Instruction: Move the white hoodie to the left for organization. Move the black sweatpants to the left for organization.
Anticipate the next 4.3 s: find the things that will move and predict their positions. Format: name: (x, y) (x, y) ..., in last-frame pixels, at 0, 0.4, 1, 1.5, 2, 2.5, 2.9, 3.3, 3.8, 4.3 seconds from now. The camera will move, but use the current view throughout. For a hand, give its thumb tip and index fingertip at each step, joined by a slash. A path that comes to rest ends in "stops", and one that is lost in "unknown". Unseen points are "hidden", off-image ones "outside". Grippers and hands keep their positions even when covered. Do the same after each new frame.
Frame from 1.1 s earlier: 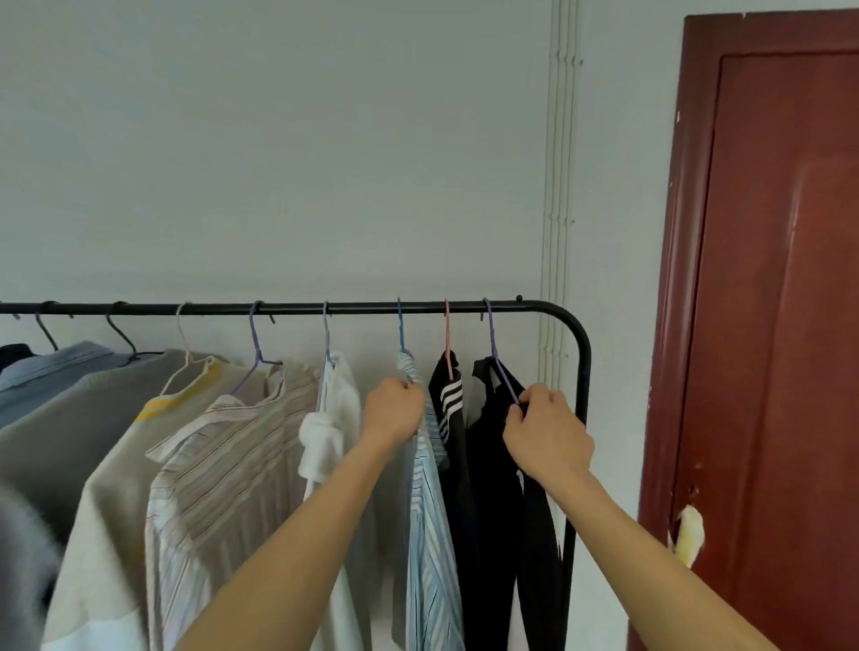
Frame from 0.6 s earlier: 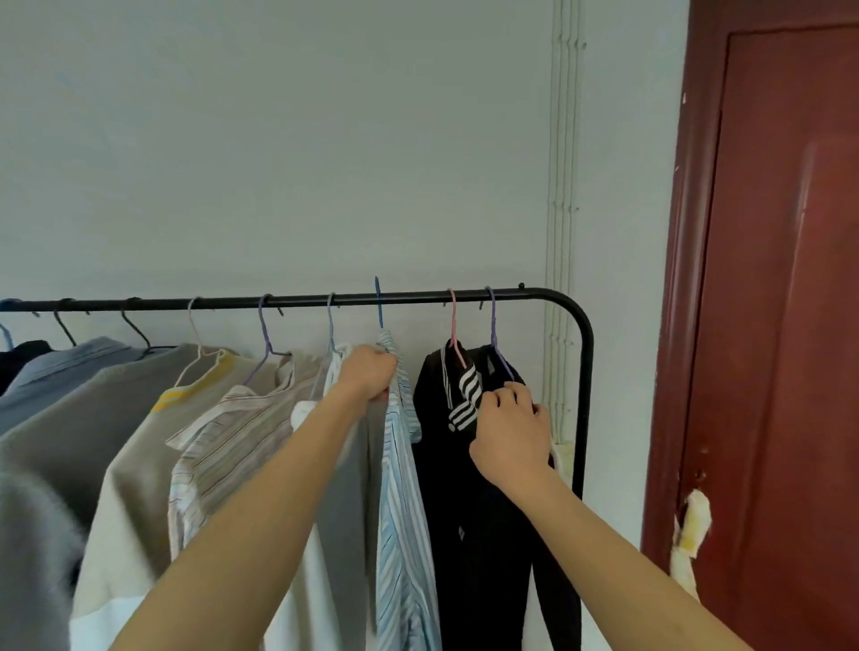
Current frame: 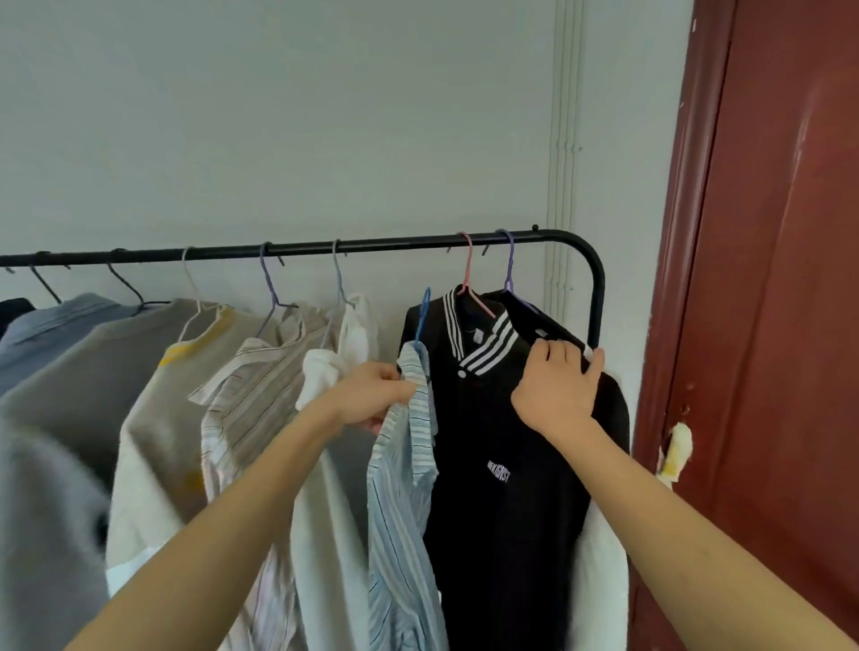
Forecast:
blue striped shirt on blue hanger: (400, 510) (304, 557) (407, 638) (532, 588) (395, 427) (387, 436) (414, 446) (423, 456) (419, 449) (403, 452)
black jacket with striped collar: (503, 477) (503, 513) (387, 414) (387, 414) (387, 414) (369, 375) (462, 408) (481, 431) (501, 420) (479, 423)
white hoodie: (329, 490) (329, 490) (329, 490) (329, 515) (311, 420) (311, 403) stops
left hand: (412, 400)/(400, 398) (325, 444)/(359, 432) (350, 491)/(380, 455) (391, 451)/(358, 398) (374, 320)/(374, 304) (427, 327)/(411, 339) (421, 342)/(425, 350) (420, 347)/(417, 352) (413, 347)/(411, 348) (401, 351)/(406, 353)
right hand: (525, 380)/(542, 341) (502, 410)/(507, 331) (490, 485)/(494, 515) (491, 348)/(475, 359) (407, 305)/(407, 329) (433, 331)/(440, 324) (467, 336)/(492, 345) (501, 370)/(502, 362) (493, 342)/(501, 357) (473, 337)/(479, 357)

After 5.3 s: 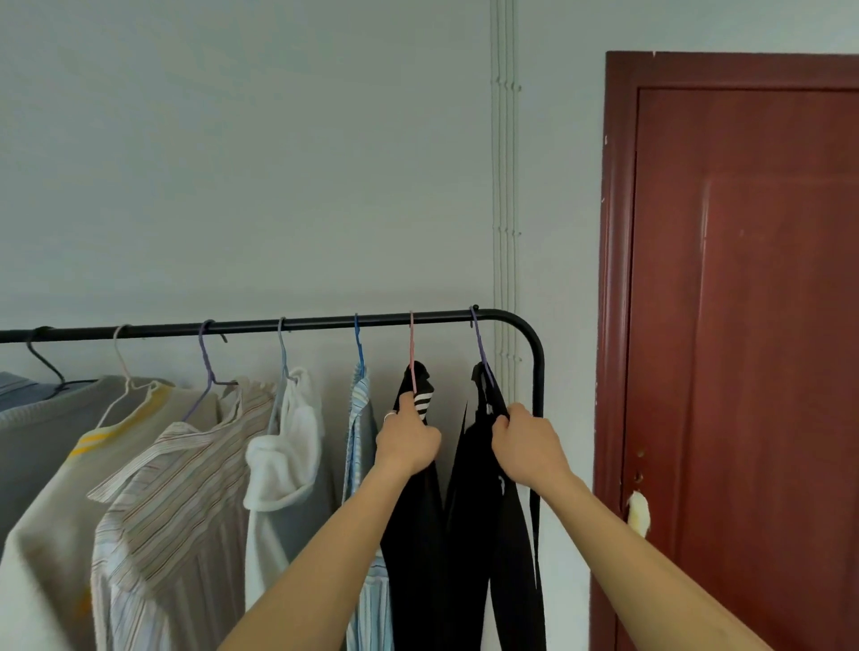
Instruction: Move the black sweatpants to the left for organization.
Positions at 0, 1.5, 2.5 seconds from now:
black jacket with striped collar: (417, 517) (435, 552) (472, 599)
black garment on purple hanger: (494, 510) (500, 523) (510, 545)
left hand: (422, 431)/(413, 390) (434, 439)/(416, 387) (453, 459)/(430, 395)
right hand: (506, 418)/(504, 434) (501, 419)/(502, 430) (503, 447)/(511, 441)

